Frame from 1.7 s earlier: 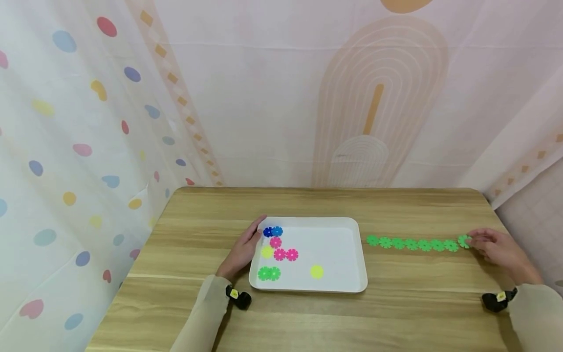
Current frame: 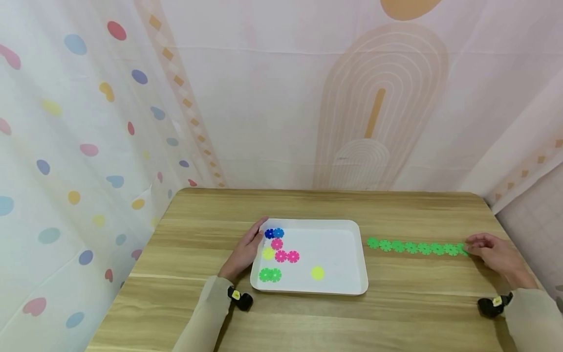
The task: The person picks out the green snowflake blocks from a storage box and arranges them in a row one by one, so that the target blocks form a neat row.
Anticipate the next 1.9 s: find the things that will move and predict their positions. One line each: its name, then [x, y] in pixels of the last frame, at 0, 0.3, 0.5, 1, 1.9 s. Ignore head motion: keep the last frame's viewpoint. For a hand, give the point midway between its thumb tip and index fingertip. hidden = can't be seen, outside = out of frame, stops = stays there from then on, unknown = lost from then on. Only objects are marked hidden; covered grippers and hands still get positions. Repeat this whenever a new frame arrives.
right hand: [450, 242] [448, 236] [432, 228] [382, 215] [295, 232]

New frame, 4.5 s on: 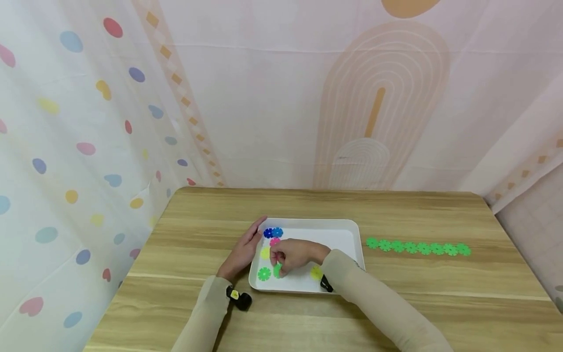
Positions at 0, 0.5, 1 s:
green snowflake block: [277, 270] [282, 271] [292, 256]
right hand: [265, 268] [268, 267] [277, 255]

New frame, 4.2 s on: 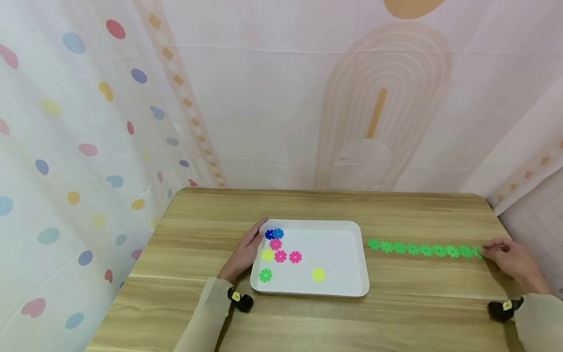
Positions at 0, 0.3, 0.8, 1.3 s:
right hand: [468, 246] [469, 244] [436, 223] [372, 210]

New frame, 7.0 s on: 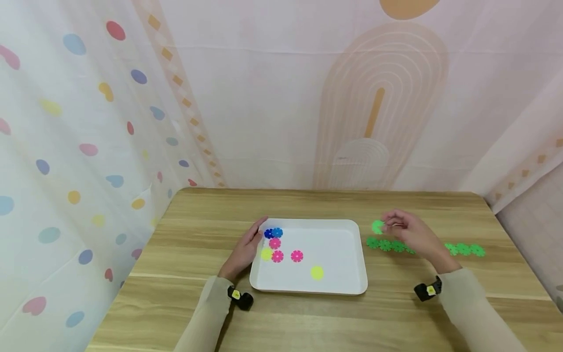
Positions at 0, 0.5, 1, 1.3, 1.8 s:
green snowflake block: hidden [437, 230] [483, 239] [493, 245] hidden

